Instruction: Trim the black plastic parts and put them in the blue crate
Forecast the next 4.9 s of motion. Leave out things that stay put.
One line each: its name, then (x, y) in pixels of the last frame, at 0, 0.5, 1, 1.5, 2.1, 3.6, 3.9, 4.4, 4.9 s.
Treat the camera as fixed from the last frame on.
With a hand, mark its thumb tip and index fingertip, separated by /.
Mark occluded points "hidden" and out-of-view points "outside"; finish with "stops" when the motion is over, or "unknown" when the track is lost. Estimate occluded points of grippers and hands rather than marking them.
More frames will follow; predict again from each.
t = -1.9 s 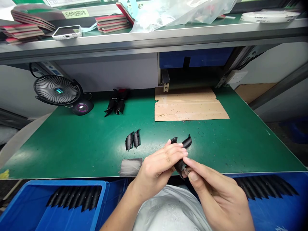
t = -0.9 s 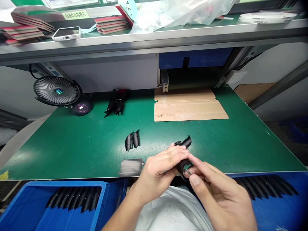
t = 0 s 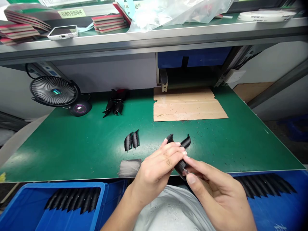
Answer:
utility knife: (188, 172) (192, 188) (216, 202) (223, 212) (205, 193) (199, 193) (199, 191) (200, 185) (206, 151)
curved black plastic part: (178, 160) (183, 166) (185, 183) (184, 191) (174, 184) (169, 192) (170, 190) (171, 172) (151, 154)
left hand: (171, 165)/(188, 157) (178, 172)/(191, 159) (186, 188)/(201, 178) (191, 202)/(204, 185) (179, 176)/(184, 188) (180, 186)/(187, 198) (180, 183)/(186, 195) (179, 170)/(172, 172) (151, 152)/(152, 149)
right hand: (189, 180)/(185, 161) (183, 200)/(181, 175) (191, 190)/(194, 183) (194, 192)/(196, 192) (185, 193)/(185, 172) (176, 195)/(181, 185) (177, 196)/(180, 182) (180, 180)/(180, 174) (199, 149)/(204, 140)

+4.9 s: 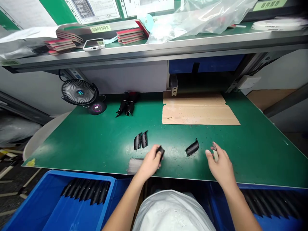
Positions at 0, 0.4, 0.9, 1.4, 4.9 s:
curved black plastic part: (160, 153) (140, 138) (155, 151) (155, 212) hidden
pair of curved black plastic parts: (141, 141) (144, 140) (154, 143) (150, 201) hidden
curved black plastic part: (192, 148) (191, 151) (176, 152) (160, 192) hidden
left hand: (161, 151)/(161, 149) (147, 140)/(138, 137) (154, 141)/(159, 137) (162, 203)/(161, 182) (174, 149)/(173, 137)
right hand: (208, 153)/(214, 144) (196, 155)/(187, 149) (182, 163)/(180, 158) (172, 210)/(162, 205) (179, 158)/(173, 155)

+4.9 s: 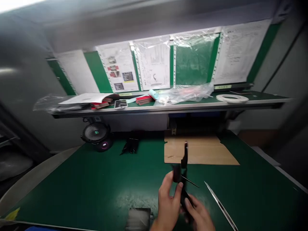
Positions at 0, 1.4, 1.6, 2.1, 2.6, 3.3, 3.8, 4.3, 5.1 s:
utility knife: (221, 206) (221, 206) (221, 206) (221, 206) (221, 206) hidden hidden hidden (235, 199)
black plastic runner sprue: (186, 179) (195, 205) (183, 191) (172, 187) (174, 199) (131, 207) (102, 211) hidden hidden
curved black plastic part: (177, 173) (180, 187) (173, 171) (160, 171) (166, 177) hidden hidden (128, 210) (165, 183)
curved black plastic part: (188, 209) outside (187, 207) (184, 211) (184, 209) hidden hidden (161, 194) (171, 189)
curved black plastic part: (184, 160) (195, 194) (193, 171) (197, 181) stops
curved black plastic part: (186, 151) (200, 191) (198, 169) (206, 182) stops
left hand: (181, 189)/(179, 177) (188, 213)/(195, 213) (176, 189)/(178, 191) (165, 188)/(165, 186) (168, 192)/(170, 196) (140, 225)/(142, 216) (81, 214)/(91, 206) (134, 211)/(134, 192) (157, 168)/(163, 171)
right hand: (186, 201)/(181, 199) (196, 178)/(191, 182) (194, 173)/(195, 172) (182, 200)/(173, 210) (197, 202)/(185, 206) unknown

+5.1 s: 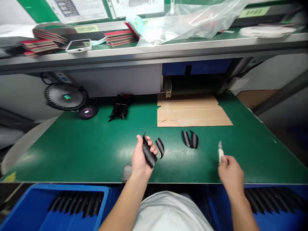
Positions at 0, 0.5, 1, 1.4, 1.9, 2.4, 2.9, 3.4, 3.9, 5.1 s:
utility knife: (221, 155) (160, 172) (155, 175) (155, 173) (157, 174) (160, 169) (161, 159) (178, 173) (155, 181) (174, 183)
curved black plastic part: (149, 152) (139, 158) (130, 162) (129, 164) (130, 163) (140, 163) (139, 147) (141, 144) stops
curved black plastic part: (160, 148) (160, 148) (160, 148) (160, 148) (160, 148) (160, 148) (158, 150) (163, 178) (135, 164) (128, 174)
left hand: (141, 135)/(148, 139) (129, 140)/(136, 146) (115, 146)/(127, 154) (115, 148)/(128, 157) (115, 149)/(126, 155) (128, 149)/(138, 153) (137, 136)/(137, 137) (162, 157)/(172, 169) (120, 146)/(128, 152) (116, 153)/(128, 160)
right hand: (221, 158)/(219, 158) (165, 177)/(158, 169) (156, 178)/(154, 179) (157, 176)/(155, 176) (159, 179)/(156, 174) (148, 168)/(150, 176) (155, 159)/(158, 159) (177, 172)/(168, 166) (157, 190)/(150, 179) (160, 186)/(155, 177)

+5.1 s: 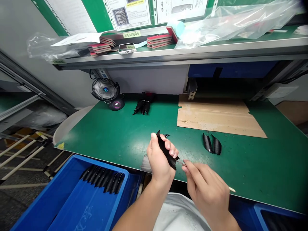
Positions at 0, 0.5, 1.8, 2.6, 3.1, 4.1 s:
utility knife: (202, 174) (189, 163) (223, 167) (194, 163) (193, 166) (208, 171)
curved black plastic part: (167, 151) (168, 147) (172, 131) stops
curved black plastic part: (207, 143) (207, 143) (179, 146) (179, 155) (179, 158) (178, 152)
left hand: (156, 134)/(164, 141) (163, 134)/(171, 142) (177, 124)/(177, 132) (163, 133)/(167, 151) (164, 138)/(168, 156) (166, 134)/(168, 151)
right hand: (189, 173)/(185, 163) (175, 158)/(176, 166) (211, 161)/(204, 150) (192, 164)/(184, 153) (192, 167)/(183, 162) (199, 165)/(196, 167)

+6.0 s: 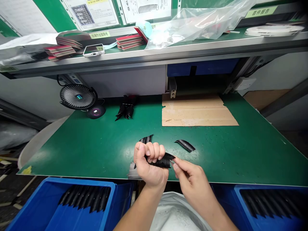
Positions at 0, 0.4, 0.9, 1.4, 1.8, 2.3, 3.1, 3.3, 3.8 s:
utility knife: (177, 167) (195, 174) (201, 160) (193, 162) (212, 155) (211, 162) stops
curved black plastic part: (143, 140) (143, 140) (143, 140) (143, 140) (132, 147) (133, 174) (102, 190) (93, 188) (106, 193)
curved black plastic part: (163, 160) (164, 157) (161, 156) (177, 155) (184, 155) stops
left hand: (143, 145)/(147, 158) (144, 140)/(147, 153) (146, 140)/(146, 149) (164, 149)/(160, 148) (149, 152)/(143, 149) (151, 169)/(154, 174) (114, 164)/(117, 166) stops
right hand: (175, 165)/(170, 171) (184, 169)/(176, 159) (191, 156)/(190, 155) (184, 157)/(186, 161) (205, 155)/(213, 149) (165, 171)/(160, 162) (147, 173)/(144, 166) (145, 174)/(142, 167) (153, 176)/(143, 174)

